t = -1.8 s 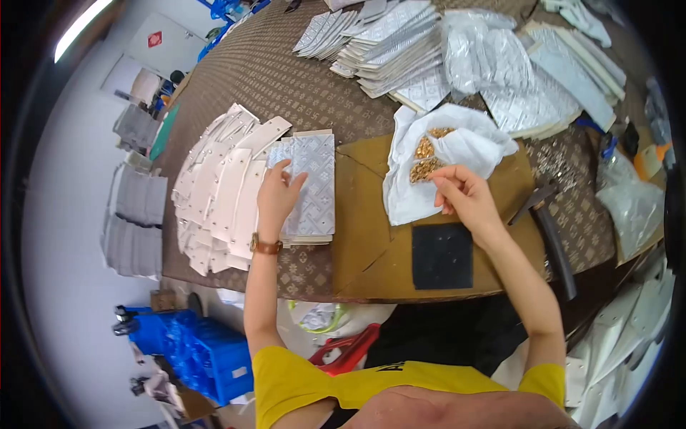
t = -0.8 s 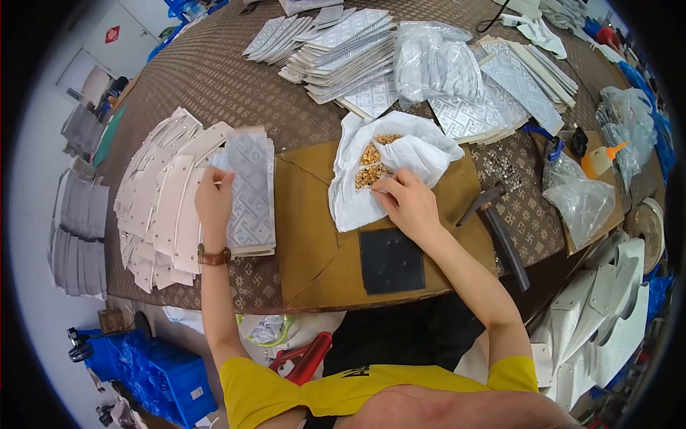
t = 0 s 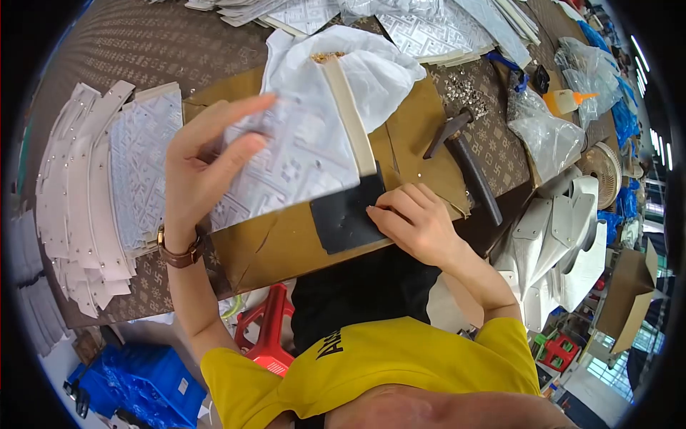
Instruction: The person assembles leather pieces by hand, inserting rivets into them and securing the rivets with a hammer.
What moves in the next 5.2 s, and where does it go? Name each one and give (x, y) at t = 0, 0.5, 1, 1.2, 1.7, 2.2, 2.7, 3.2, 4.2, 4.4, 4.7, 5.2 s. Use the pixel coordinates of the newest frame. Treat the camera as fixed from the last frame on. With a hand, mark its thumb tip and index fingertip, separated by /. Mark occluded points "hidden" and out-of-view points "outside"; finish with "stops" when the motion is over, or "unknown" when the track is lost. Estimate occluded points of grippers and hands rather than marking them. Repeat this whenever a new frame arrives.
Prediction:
patterned leather panel: (292, 148) (308, 224) (306, 221) (306, 220) (311, 220) (308, 219) (305, 220) (308, 219) (216, 139) (224, 147) (277, 165) (306, 196)
silver rivet post: hidden hidden hidden hidden hidden hidden hidden (370, 209) hidden hidden hidden (351, 169)
left hand: (264, 144)/(268, 100) (339, 229)/(354, 209) (341, 220)/(353, 201) (342, 220)/(355, 201) (341, 220)/(356, 199) (342, 221)/(352, 203) (340, 218)/(353, 199) (340, 219)/(348, 204) (210, 118)/(246, 125) (219, 126)/(261, 128) (261, 135)/(272, 111) (324, 180)/(315, 156)
right hand: (380, 218)/(380, 213) (395, 215)/(397, 204) (392, 203)/(390, 196) (391, 203)/(390, 197) (488, 123)/(489, 119) (436, 178)/(435, 173) (397, 225)/(381, 218) (475, 181)/(478, 176) (359, 158)/(357, 139) (330, 160)/(325, 139) (372, 145)/(369, 126) (381, 185)/(383, 159)

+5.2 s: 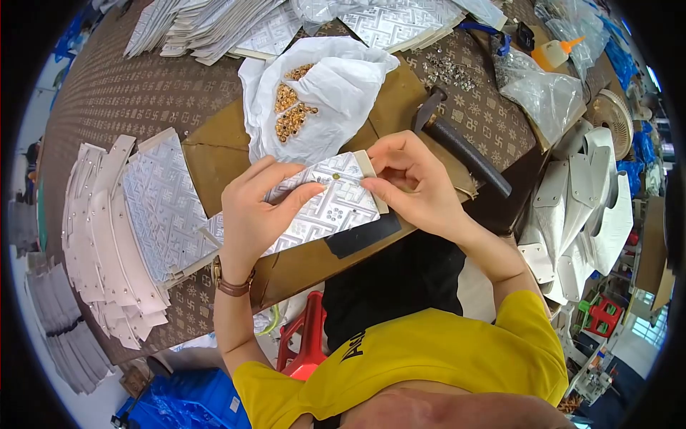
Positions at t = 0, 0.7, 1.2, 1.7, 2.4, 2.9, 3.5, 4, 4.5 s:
patterned leather panel: (300, 209) (299, 226) (318, 255) (323, 233) (320, 228) (319, 231) (313, 232) stops
dark-handled hammer: (461, 145) (461, 145) (461, 145) (461, 145) (461, 145) (461, 145) (452, 139) (428, 213) (448, 158)
silver rivet post: (336, 176) hidden hidden hidden hidden (371, 208) stops
left hand: (314, 191)/(301, 171) (324, 200)/(319, 180) (352, 238)/(348, 217) (342, 235)/(354, 221) (346, 231)/(363, 215) (347, 243)/(356, 219) stops
right hand: (367, 185)/(364, 160) (352, 195)/(344, 186) (400, 242)/(400, 233) (394, 223)/(393, 216) (392, 209)/(393, 203) (391, 208)/(389, 199) (438, 148)/(445, 129) (436, 226)/(430, 196) (443, 185)/(438, 144)

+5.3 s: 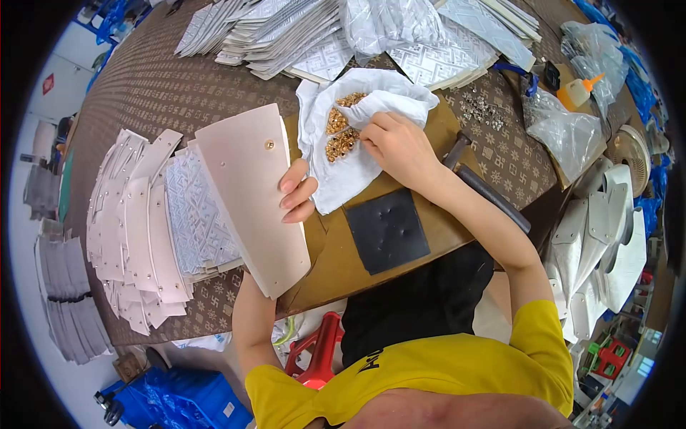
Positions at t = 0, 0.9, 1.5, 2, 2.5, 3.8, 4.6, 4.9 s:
patterned leather panel: (255, 198) (361, 225) (362, 229) (363, 229) (358, 232) stops
left hand: (247, 168)/(268, 175) (378, 221)/(374, 190) (387, 230)/(384, 199) (389, 230)/(387, 200) (380, 231)/(379, 201) (379, 230)/(379, 201) (384, 226)/(384, 202) (384, 224)/(384, 202)
right hand: (365, 142)/(367, 137) (489, 141)/(490, 131) (493, 132)/(496, 128) (427, 211)/(430, 206) (419, 224)/(421, 216) (417, 218)/(418, 210) (418, 234)/(410, 233) (456, 199)/(464, 182)

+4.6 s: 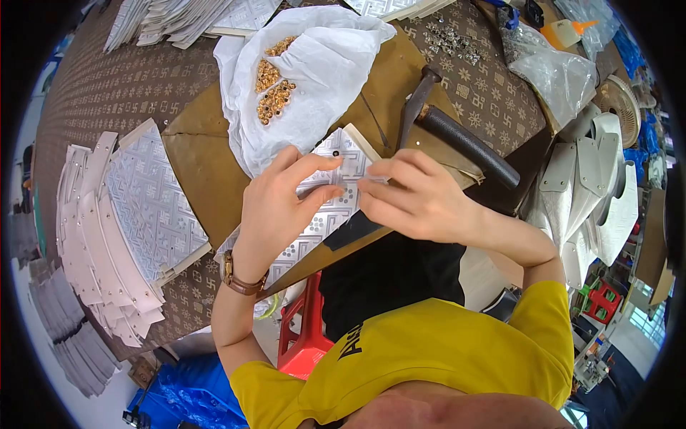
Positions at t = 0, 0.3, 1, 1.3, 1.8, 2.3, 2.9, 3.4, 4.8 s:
patterned leather panel: (302, 206) (303, 206) (296, 212) (303, 219) (269, 187) (141, 173) (255, 159) (296, 225) (307, 226)
dark-handled hammer: (461, 136) (449, 131) (412, 189) (465, 112) (470, 127) stops
left hand: (338, 194)/(334, 164) (337, 192)/(334, 165) (334, 196)/(334, 171) (320, 191)/(323, 156) (269, 146)/(301, 116) (124, 192)/(112, 145) (208, 162)/(213, 150) (315, 205)/(301, 185) (352, 211)/(345, 190)
right hand: (381, 199)/(370, 201) (427, 152)/(435, 130) (421, 213)/(427, 191) (471, 119)/(473, 106) (309, 116)/(306, 111) (303, 90)/(303, 82) (364, 193)/(358, 185) (466, 97)/(460, 82) (403, 165)/(403, 160)

